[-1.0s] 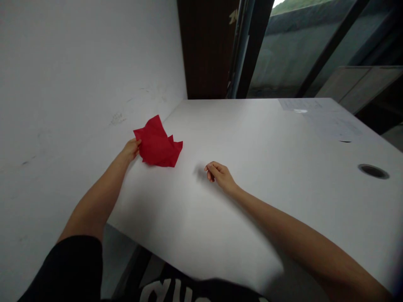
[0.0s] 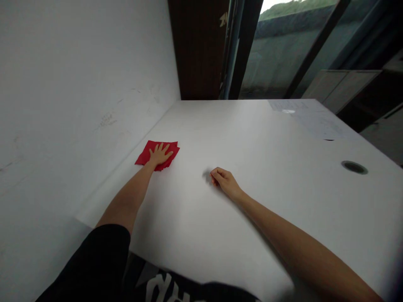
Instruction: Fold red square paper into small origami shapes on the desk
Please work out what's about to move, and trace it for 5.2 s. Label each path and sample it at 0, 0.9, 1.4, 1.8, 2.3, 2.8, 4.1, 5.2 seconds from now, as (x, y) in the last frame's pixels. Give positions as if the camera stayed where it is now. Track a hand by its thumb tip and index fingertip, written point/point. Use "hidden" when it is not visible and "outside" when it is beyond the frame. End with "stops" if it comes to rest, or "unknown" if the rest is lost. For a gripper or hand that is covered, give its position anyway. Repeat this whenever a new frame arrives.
left hand: (172, 151)/(168, 145) (218, 174)/(214, 178) (212, 175)/(209, 179) (212, 176)/(207, 183) (216, 188)/(218, 172) (218, 193)/(219, 173) unknown
right hand: (212, 171)/(211, 177) (234, 178)/(237, 183) (237, 177)/(238, 183) (234, 186)/(240, 193) (227, 195)/(226, 179) (225, 201)/(225, 179) stops

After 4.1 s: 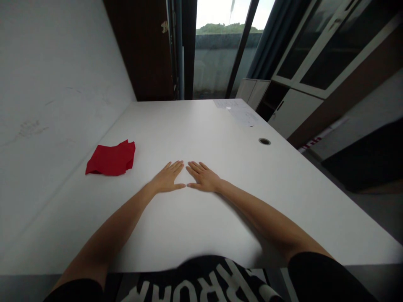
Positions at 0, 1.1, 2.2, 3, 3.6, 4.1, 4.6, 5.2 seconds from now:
red square paper sheet: (111, 159) (111, 159) (111, 159) (128, 155) (190, 167) (192, 167) (186, 154) (187, 164)
right hand: (189, 187)/(186, 167) (188, 186)/(186, 165) (189, 185)/(187, 166) (195, 175)/(191, 168) (207, 162)/(204, 156) (203, 164)/(199, 156) (202, 156)/(200, 149) (204, 157)/(206, 157)

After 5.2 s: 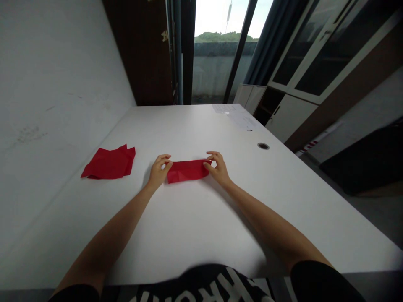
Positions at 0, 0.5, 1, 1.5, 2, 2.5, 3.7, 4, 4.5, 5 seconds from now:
left hand: (171, 163)/(172, 164) (167, 160)/(168, 164) (171, 170)/(174, 168) (163, 171)/(174, 168) (184, 183)/(187, 174) (186, 181)/(184, 183) (182, 175)/(184, 172) (179, 171)/(179, 170) (180, 169)/(179, 163) (179, 175)/(188, 168)
right hand: (205, 163)/(207, 163) (200, 166)/(202, 164) (199, 170)/(198, 170) (196, 184)/(191, 184) (196, 186)/(187, 184) (195, 174)/(197, 176) (196, 173)/(195, 173) (194, 175)/(194, 176) (194, 171)/(193, 174) (193, 171)/(191, 175)

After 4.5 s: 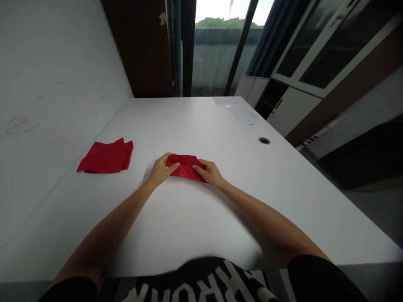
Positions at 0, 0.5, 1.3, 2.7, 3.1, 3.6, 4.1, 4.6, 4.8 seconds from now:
red square paper sheet: (186, 167) (192, 172) (196, 174) (190, 169) (186, 170) (185, 167) (184, 170) stops
left hand: (179, 164)/(178, 157) (178, 170)/(188, 162) (188, 180)/(192, 173) (182, 173)/(186, 165) (181, 169)/(185, 165) (186, 168)/(183, 155) (182, 165)/(182, 154) (182, 168)/(184, 157) (181, 169)/(186, 159)
right hand: (193, 166)/(192, 169) (193, 166)/(190, 170) (194, 164)/(198, 166) (196, 176)/(191, 163) (190, 170)/(189, 169) (190, 165)/(186, 160) (189, 167)/(184, 162) (195, 165)/(191, 160) (196, 166)/(188, 161)

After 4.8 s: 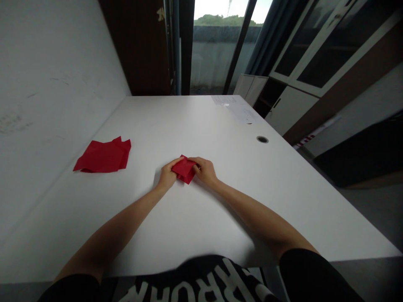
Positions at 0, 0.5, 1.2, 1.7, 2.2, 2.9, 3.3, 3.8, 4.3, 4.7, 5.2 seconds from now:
red square paper sheet: (184, 169) (186, 173) (185, 173) (185, 173) (185, 177) (186, 179) (184, 174) (186, 171) (184, 172) (185, 168) (187, 180)
left hand: (179, 168)/(184, 158) (179, 177)/(187, 167) (183, 182)/(187, 168) (181, 176)/(187, 171) (179, 174)/(181, 174) (179, 175)/(189, 169) (180, 175)/(185, 166) (183, 182)/(185, 168) (178, 181)/(187, 169) (177, 166)/(180, 166) (184, 173)/(186, 170)
right hand: (195, 165)/(187, 160) (194, 172)/(186, 165) (191, 181)/(186, 172) (191, 177)/(187, 175) (191, 174)/(193, 177) (191, 172)/(194, 171) (189, 180)/(184, 172) (191, 181)/(189, 165) (192, 174)/(187, 170) (194, 168)/(189, 169) (192, 178)/(185, 172)

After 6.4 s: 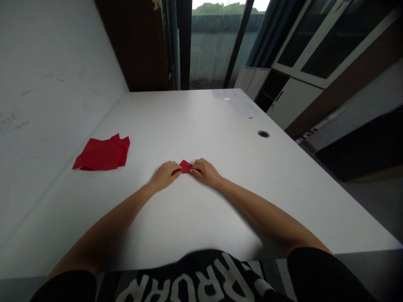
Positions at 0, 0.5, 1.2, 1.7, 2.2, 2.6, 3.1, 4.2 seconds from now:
red square paper sheet: (185, 168) (184, 167) (183, 164) (185, 163) (184, 163) (184, 163) (185, 163) (189, 151)
left hand: (181, 172)/(183, 171) (179, 169)/(184, 162) (183, 177)/(183, 161) (183, 176)/(184, 161) (183, 177)/(185, 163) (180, 169)/(183, 160) (178, 165)/(183, 160) (184, 157)/(186, 146)
right hand: (190, 171)/(191, 173) (191, 168)/(192, 165) (189, 180)/(184, 167) (188, 182)/(184, 169) (194, 180)/(188, 168) (200, 174)/(194, 165) (193, 164)/(190, 158) (187, 153)/(186, 152)

